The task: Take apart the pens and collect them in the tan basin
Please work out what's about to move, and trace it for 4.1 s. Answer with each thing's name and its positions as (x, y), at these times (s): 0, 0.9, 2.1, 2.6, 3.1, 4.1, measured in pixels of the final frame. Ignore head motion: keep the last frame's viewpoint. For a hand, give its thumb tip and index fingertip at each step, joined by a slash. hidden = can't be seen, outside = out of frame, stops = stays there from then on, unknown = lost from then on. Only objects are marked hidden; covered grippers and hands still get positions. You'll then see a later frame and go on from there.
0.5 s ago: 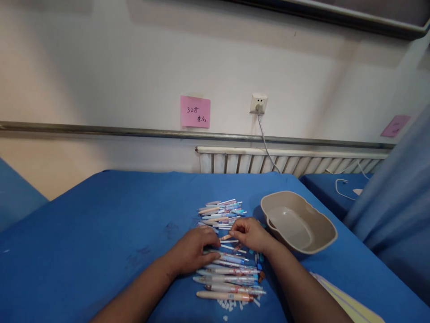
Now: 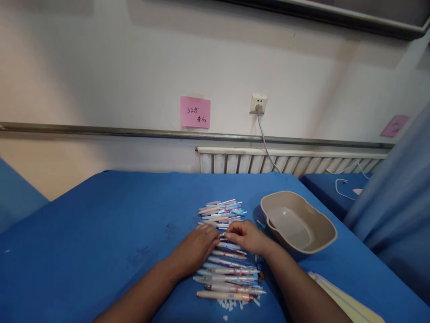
white and blue pen: (225, 245) (225, 234) (207, 220) (205, 221) hidden hidden
white pen with pink print: (228, 255) (228, 255) (228, 255) (228, 255) (228, 255) (222, 237)
left hand: (220, 241)/(219, 245) (216, 235)/(220, 234) (207, 225)/(209, 222) (199, 226)/(202, 227) (211, 237)/(215, 235) (216, 237)/(219, 237)
right hand: (225, 238)/(227, 240) (227, 238)/(227, 237) (231, 232)/(233, 233) (240, 235)/(234, 236) (236, 235)/(231, 235) (227, 237)/(226, 240)

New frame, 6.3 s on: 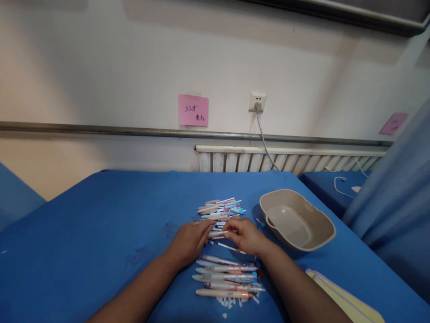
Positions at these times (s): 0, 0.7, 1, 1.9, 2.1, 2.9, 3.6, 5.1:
white pen with pink print: (219, 233) (219, 232) (216, 223) hidden hidden hidden hidden hidden
white patterned pen: (224, 261) (224, 261) (224, 261) (224, 261) (224, 261) (224, 261) (218, 262) (215, 246)
left hand: (212, 231)/(218, 225) (212, 232)/(220, 226) (206, 228)/(213, 223) (202, 223)/(204, 215) (201, 222)/(203, 215) (206, 227)/(209, 223) (205, 275)/(213, 261) (210, 253)/(214, 243)
right hand: (225, 235)/(223, 235) (227, 234)/(225, 235) (232, 229)/(231, 230) (234, 238)/(233, 238) (235, 237)/(235, 238) (232, 239)/(231, 235) (229, 274)/(226, 268) (225, 248)/(224, 249)

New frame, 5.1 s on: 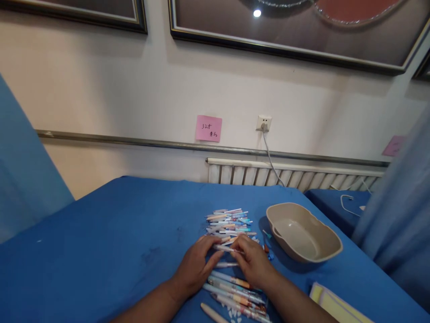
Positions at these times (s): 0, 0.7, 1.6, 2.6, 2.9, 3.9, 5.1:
pale pink pen: (227, 265) (227, 265) (227, 265) (227, 265) (227, 265) (227, 265) (227, 247)
left hand: (221, 254)/(224, 244) (221, 256)/(225, 248) (211, 248)/(218, 245) (218, 253)/(224, 253) (218, 253)/(223, 253) (206, 252)/(214, 243) (219, 253)/(224, 248)
right hand: (234, 252)/(233, 253) (233, 257)/(233, 259) (243, 246)/(240, 244) (238, 250)/(237, 250) (240, 247)/(241, 253) (247, 243)/(245, 244) (236, 251)/(230, 246)

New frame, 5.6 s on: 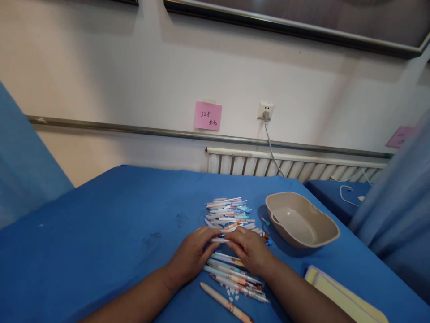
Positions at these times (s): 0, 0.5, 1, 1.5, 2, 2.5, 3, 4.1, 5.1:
pale pink pen: (222, 240) (222, 243) (223, 244) (223, 244) (221, 241) (222, 231) (223, 236) hidden hidden
light blue pen with peach grip: (230, 260) (230, 260) (230, 260) (230, 260) (230, 260) (230, 260) (230, 260) (230, 260) (225, 243)
left hand: (219, 244)/(225, 235) (219, 246)/(224, 233) (215, 242)/(222, 233) (216, 241)/(221, 232) (217, 245)/(222, 230) (212, 236)/(216, 234) (214, 240)/(219, 238) (219, 253)/(220, 252) (219, 245)/(221, 246)
right hand: (229, 245)/(224, 240) (230, 247)/(227, 246) (230, 248)/(228, 246) (230, 246)/(228, 245) (233, 243)/(231, 243) (243, 229)/(241, 229) (234, 242)/(233, 240) (232, 249)/(230, 239) (231, 246)/(231, 250)

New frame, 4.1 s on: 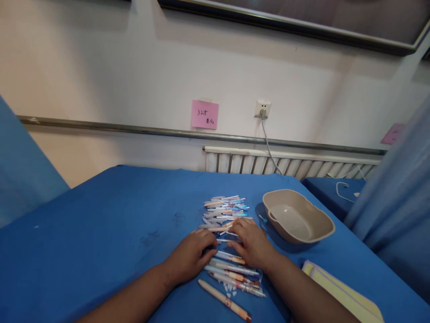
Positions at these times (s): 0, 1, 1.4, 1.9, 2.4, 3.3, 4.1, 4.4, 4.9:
light blue pen with peach grip: (228, 257) (222, 241) (221, 241) (214, 231) hidden hidden hidden hidden hidden
light blue pen: (231, 267) (231, 267) (231, 267) (231, 267) (231, 267) (222, 264) (222, 244) (221, 242) (222, 239)
left hand: (217, 251)/(217, 250) (217, 243)/(218, 244) (214, 241)/(218, 232) (210, 234)/(212, 235) (216, 246)/(216, 245) (214, 242)/(216, 242) (217, 244)/(218, 246) (217, 246)/(221, 234) (213, 240)/(220, 231)
right hand: (230, 247)/(228, 237) (229, 243)/(229, 248) (229, 244)/(228, 246) (239, 237)/(238, 233) (231, 243)/(230, 243) (230, 268)/(228, 263) (230, 247)/(228, 248) (231, 246)/(228, 246) (233, 243)/(229, 241)

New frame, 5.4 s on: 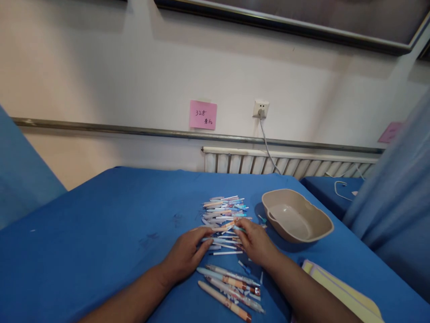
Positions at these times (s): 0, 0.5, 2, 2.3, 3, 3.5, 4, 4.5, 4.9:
light blue pen: (222, 240) (202, 231) hidden hidden hidden hidden hidden hidden hidden
grey-white patterned pen: (232, 275) (232, 275) hidden (225, 257) (222, 249) (220, 250) (223, 248) (221, 244) hidden
blue and peach pen with brown end: (228, 280) (228, 280) (231, 265) (230, 268) stops
translucent white pen: (235, 294) (235, 294) (238, 278) (233, 290) stops
left hand: (212, 242)/(217, 235) (202, 230)/(204, 229) (236, 282)/(236, 265) (218, 262)/(223, 257) (214, 249)/(219, 247) (216, 253)/(221, 236) (215, 251)/(218, 247) (213, 246)/(217, 245) (199, 231)/(202, 229)
right hand: (238, 234)/(234, 230) (233, 245)/(229, 243) (235, 246)/(234, 245) (233, 261)/(230, 257) (229, 254)/(227, 254) (230, 254)/(228, 253) (233, 250)/(231, 250) (231, 244)/(232, 244) (237, 245)/(240, 248)

